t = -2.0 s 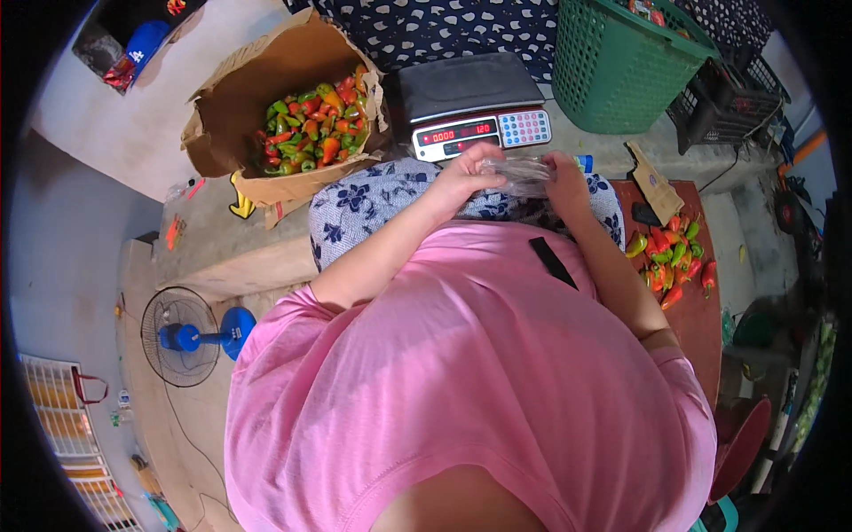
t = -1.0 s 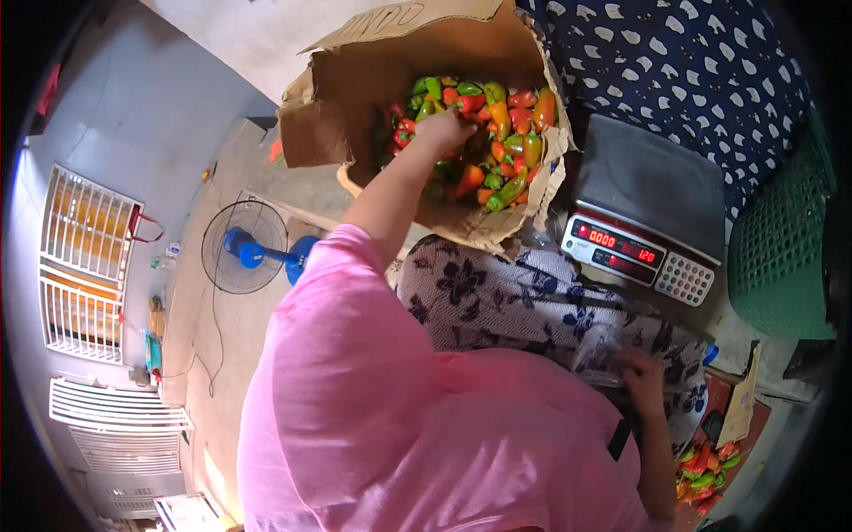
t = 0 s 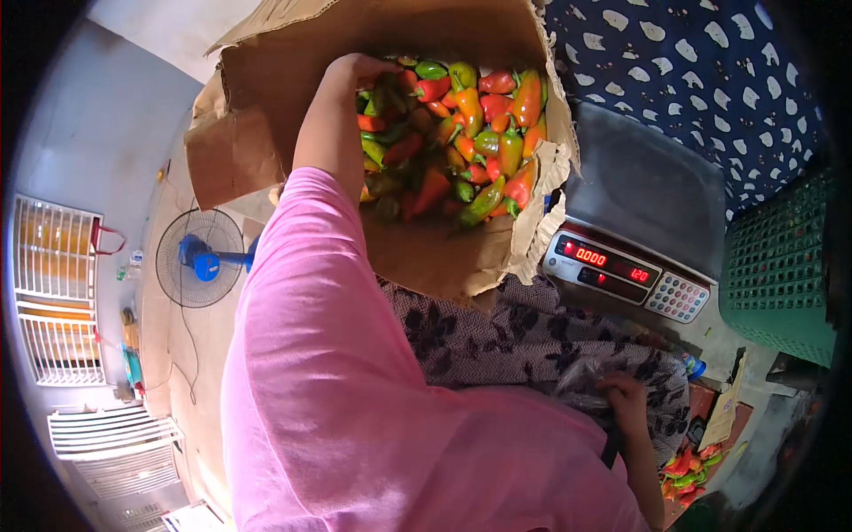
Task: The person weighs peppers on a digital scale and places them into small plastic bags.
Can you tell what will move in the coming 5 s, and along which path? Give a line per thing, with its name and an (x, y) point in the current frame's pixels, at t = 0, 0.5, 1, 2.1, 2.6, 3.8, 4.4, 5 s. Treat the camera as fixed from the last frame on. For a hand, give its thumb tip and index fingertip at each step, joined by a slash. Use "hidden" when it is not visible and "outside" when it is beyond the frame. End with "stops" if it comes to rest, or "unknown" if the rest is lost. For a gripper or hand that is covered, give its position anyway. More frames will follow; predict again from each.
small clear plastic bag: (582, 383) (582, 378) (574, 373) (575, 373) (563, 375) (562, 375) (574, 374) (582, 377)
green pepper: hidden hidden hidden hidden (377, 161) (646, 183) stops
green pepper: hidden hidden hidden hidden (441, 225) (629, 186) (662, 215) (650, 207)
slender orange-red pepper: hidden hidden hidden hidden hidden (627, 110) (626, 145) (626, 145)
left hand: (398, 74)/(374, 85) (395, 70)/(373, 82) (408, 114)/(391, 114) (451, 128)/(405, 97) (501, 242)/(468, 169) (645, 141)/(622, 105) (667, 276)/(679, 219) (351, 83)/(333, 79)
right hand: (611, 397)/(600, 388) (609, 391)/(600, 386) (602, 389)/(595, 384) (603, 385)/(595, 381) (590, 392)/(582, 385) (588, 389)/(579, 383) (601, 386)/(592, 381) (603, 387)/(596, 380)

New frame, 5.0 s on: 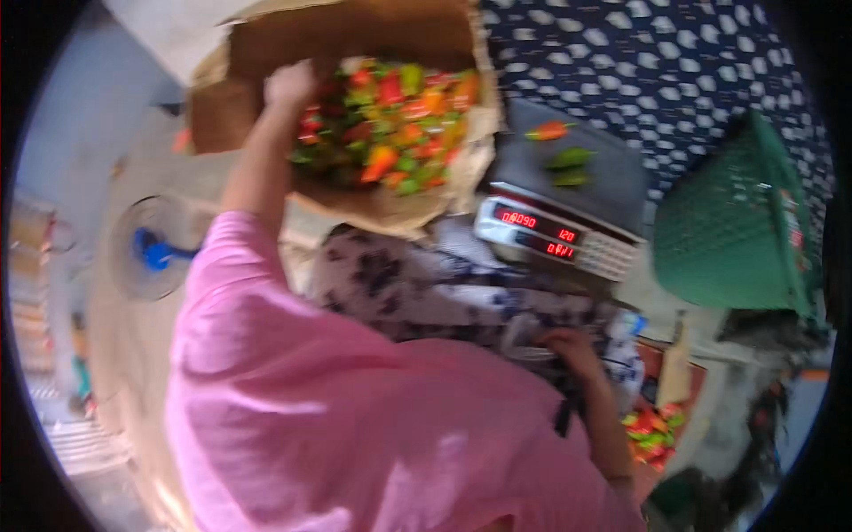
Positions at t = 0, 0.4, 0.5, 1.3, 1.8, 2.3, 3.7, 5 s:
small clear plastic bag: (524, 339) (537, 347) (542, 344) (525, 344) (510, 338) (502, 334) (514, 322) (515, 331)
plump orange pepper: hidden hidden hidden hidden (605, 164) (603, 140) (543, 166) (543, 166)
left hand: (324, 76)/(308, 71) (338, 84)/(334, 79) (333, 85)/(332, 85) (400, 100)/(381, 87) (590, 221)/(591, 179) (605, 166)/(602, 140) (552, 364)/(582, 370) (487, 139)/(492, 109)
right hand: (547, 346)/(539, 341) (557, 349)/(548, 346) (558, 348)/(549, 345) (549, 347)/(538, 345) (539, 340)/(529, 339) (531, 337)/(519, 334) (537, 330)/(526, 327) (543, 343)/(534, 334)

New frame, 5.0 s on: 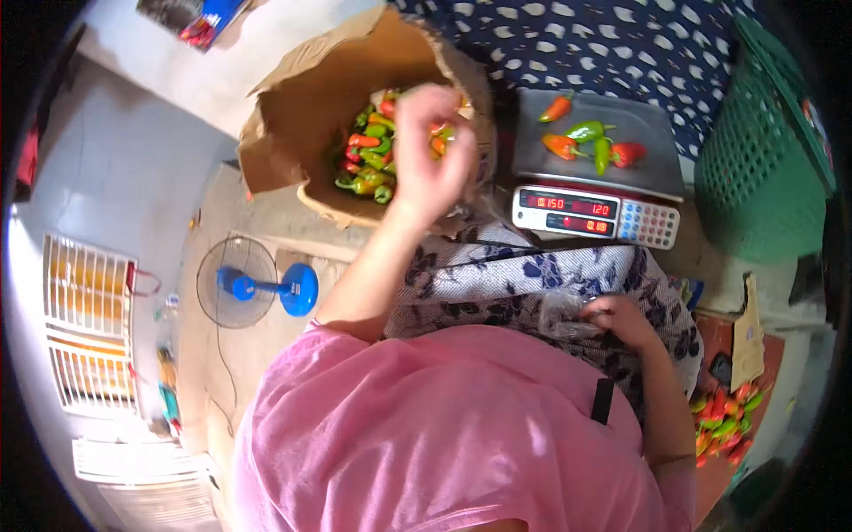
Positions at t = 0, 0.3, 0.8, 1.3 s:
small clear plastic bag: (564, 315) (570, 313) (586, 312) (586, 316)
left hand: (459, 130)/(449, 105) (443, 155)/(440, 147) (568, 335)/(574, 331) (613, 209)/(621, 171)

